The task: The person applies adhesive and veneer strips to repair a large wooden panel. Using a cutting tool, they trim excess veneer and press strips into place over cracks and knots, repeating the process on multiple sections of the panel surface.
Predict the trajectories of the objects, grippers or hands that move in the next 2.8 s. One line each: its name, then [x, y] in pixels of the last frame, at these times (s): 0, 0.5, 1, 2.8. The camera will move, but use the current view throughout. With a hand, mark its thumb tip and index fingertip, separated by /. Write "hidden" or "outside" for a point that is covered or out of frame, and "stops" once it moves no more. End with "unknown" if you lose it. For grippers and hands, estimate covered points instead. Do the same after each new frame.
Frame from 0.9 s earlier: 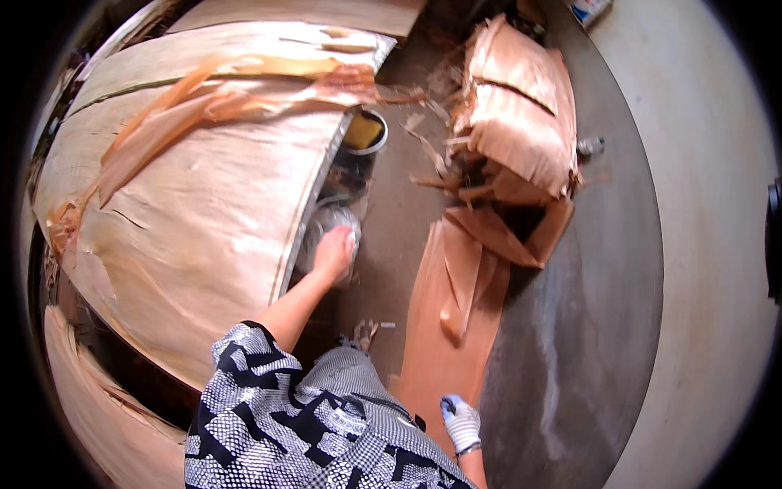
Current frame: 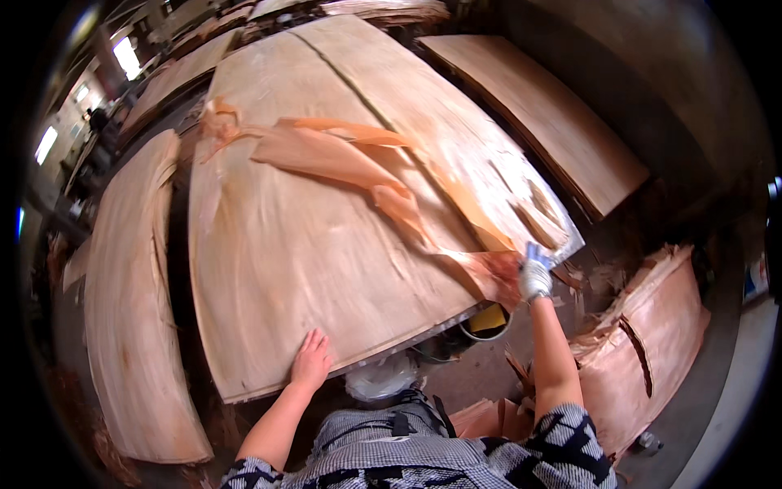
long orange veneer strip bunch: [385, 186] [357, 239] [263, 285] [349, 274]
left hand: [327, 360]/[323, 339] [325, 320]/[359, 319] [234, 381]/[219, 346] [318, 319]/[333, 315]
right hand: [523, 264]/[528, 247] [396, 386]/[387, 380] [479, 287]/[478, 275] [395, 372]/[386, 343]

